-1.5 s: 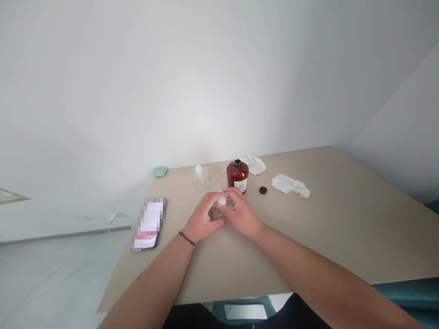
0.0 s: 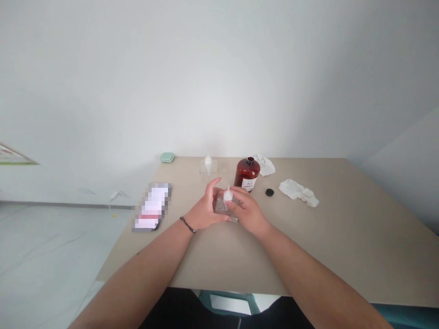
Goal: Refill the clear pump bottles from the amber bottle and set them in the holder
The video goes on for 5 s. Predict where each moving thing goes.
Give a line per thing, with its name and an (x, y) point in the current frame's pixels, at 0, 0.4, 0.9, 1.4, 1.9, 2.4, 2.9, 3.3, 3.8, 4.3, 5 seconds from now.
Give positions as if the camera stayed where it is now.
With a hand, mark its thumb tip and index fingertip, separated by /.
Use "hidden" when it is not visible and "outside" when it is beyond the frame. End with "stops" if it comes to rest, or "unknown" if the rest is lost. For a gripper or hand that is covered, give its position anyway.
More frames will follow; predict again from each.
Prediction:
clear square pump bottle: (225, 204) (226, 202) (219, 198) (215, 199) (217, 204) (217, 205) (220, 205) (218, 205) (216, 208) (220, 200) (216, 201)
crumpled white tissue: (298, 192) (298, 192) (298, 192) (286, 190) (202, 215) (215, 200) (225, 193) (224, 195) (222, 195) (224, 192) (229, 185)
left hand: (231, 219)/(219, 178) (232, 218)/(220, 179) (223, 207)/(208, 178) (220, 208)/(205, 182) (221, 210)/(215, 186) (208, 192)/(221, 189) (212, 203)/(215, 191) (213, 188)/(220, 190) (205, 195)/(215, 190) (210, 189)/(213, 182) (218, 206)/(212, 188)
right hand: (226, 201)/(221, 194) (227, 198)/(223, 194) (286, 179)/(284, 176) (289, 183)/(284, 180) (229, 209)/(223, 206) (233, 202)/(224, 199) (236, 203)/(226, 195) (234, 206)/(225, 193) (236, 202)/(225, 196) (232, 203)/(224, 189) (227, 210)/(228, 184)

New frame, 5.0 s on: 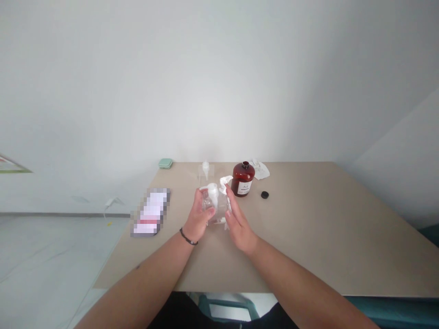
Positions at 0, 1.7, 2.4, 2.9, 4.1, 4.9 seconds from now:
crumpled white tissue: (226, 186) (229, 200) (228, 194) (228, 201) (230, 226) (255, 201)
left hand: (216, 208)/(209, 192) (221, 204)/(211, 180) (220, 219)/(220, 188) (228, 213)/(213, 189) unknown
right hand: (224, 212)/(225, 187) (240, 197)/(230, 183) (243, 196)/(222, 189) (238, 196)/(224, 188) (236, 192)/(217, 204) (259, 184)/(258, 191)

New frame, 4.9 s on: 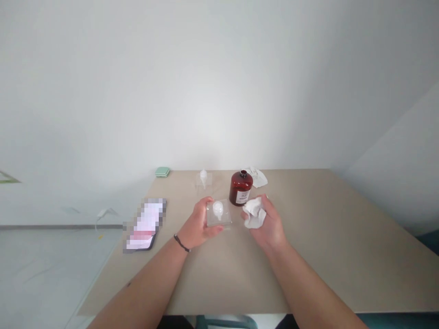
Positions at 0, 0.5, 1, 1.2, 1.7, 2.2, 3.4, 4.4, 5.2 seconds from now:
clear square pump bottle: hidden (215, 212) (216, 212) (216, 211) (219, 224) (205, 188) (184, 177) (193, 184) (192, 184)
crumpled white tissue: (254, 213) (266, 215) (281, 210) (288, 208) stops
right hand: (257, 194)/(256, 200) (270, 189)/(266, 212) (286, 193)/(282, 191) (285, 193)/(283, 183) (221, 209)/(216, 211) (212, 173)/(209, 175) (181, 169)/(182, 166) (188, 176)/(189, 172) (232, 190)/(250, 166)

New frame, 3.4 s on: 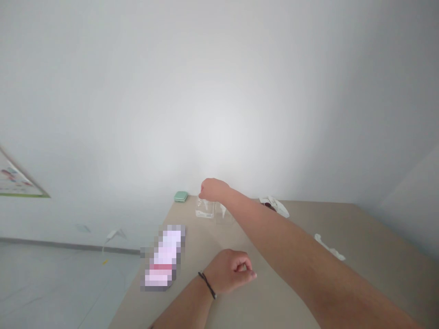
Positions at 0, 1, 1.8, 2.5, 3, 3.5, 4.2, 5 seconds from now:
clear square pump bottle: (205, 207) (212, 214) stops
amber bottle with white label: (268, 207) (268, 207) (265, 224) (246, 252) (257, 260) (257, 268) (264, 291) (249, 252)
crumpled white tissue: (329, 248) (329, 248) (329, 248) (329, 248) (318, 242) (310, 252) (292, 275) (283, 254)
left hand: (254, 277)/(249, 278) (254, 276)/(250, 277) (248, 262)/(245, 259) (252, 271)/(240, 232) (261, 283)/(251, 240) (260, 293)/(254, 248) (266, 316)/(270, 274) (244, 256)/(239, 231)
right hand: (202, 198)/(203, 194) (208, 205)/(208, 200) (254, 224)/(270, 198) (305, 225)/(301, 214) (303, 223)/(299, 224) (266, 238)/(256, 242) (278, 263)/(262, 239) (271, 236)/(266, 230)

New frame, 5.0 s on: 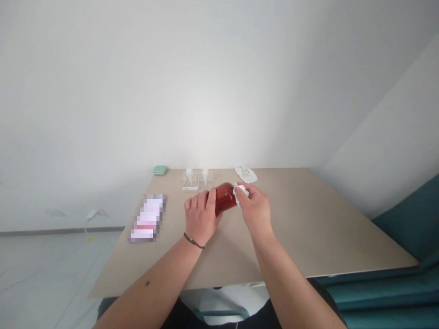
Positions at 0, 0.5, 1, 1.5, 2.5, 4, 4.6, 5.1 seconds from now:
clear square pump bottle: (206, 179) (206, 179) (206, 179) (206, 179) (206, 179) hidden (221, 184) (225, 197)
amber bottle with white label: (219, 200) (224, 205) (219, 201) (218, 200) (236, 177) (229, 175) stops
crumpled white tissue: (240, 193) (241, 202) (257, 185) (275, 191) stops
left hand: (218, 208)/(214, 189) (220, 213)/(219, 194) (224, 213)/(212, 192) (227, 214)/(215, 192) (226, 208)/(217, 191) (223, 201)/(209, 212) (219, 201)/(208, 212) (216, 202)/(212, 197)
right hand: (237, 187)/(235, 186) (240, 192)/(239, 194) (256, 179)/(252, 181) (277, 191)/(279, 184) (231, 179)/(239, 165) (205, 171)/(203, 170) (223, 169)/(220, 167) (226, 191)/(224, 189)

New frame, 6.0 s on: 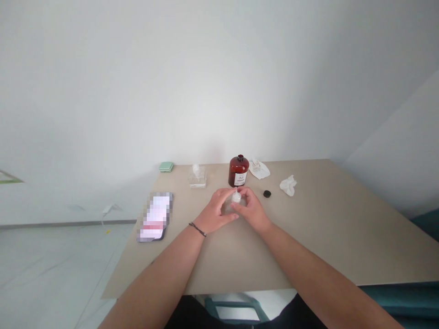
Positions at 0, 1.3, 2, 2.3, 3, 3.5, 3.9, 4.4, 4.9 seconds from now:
right hand: (231, 201)/(239, 197) (233, 197)/(230, 193) (234, 196)/(234, 195) stops

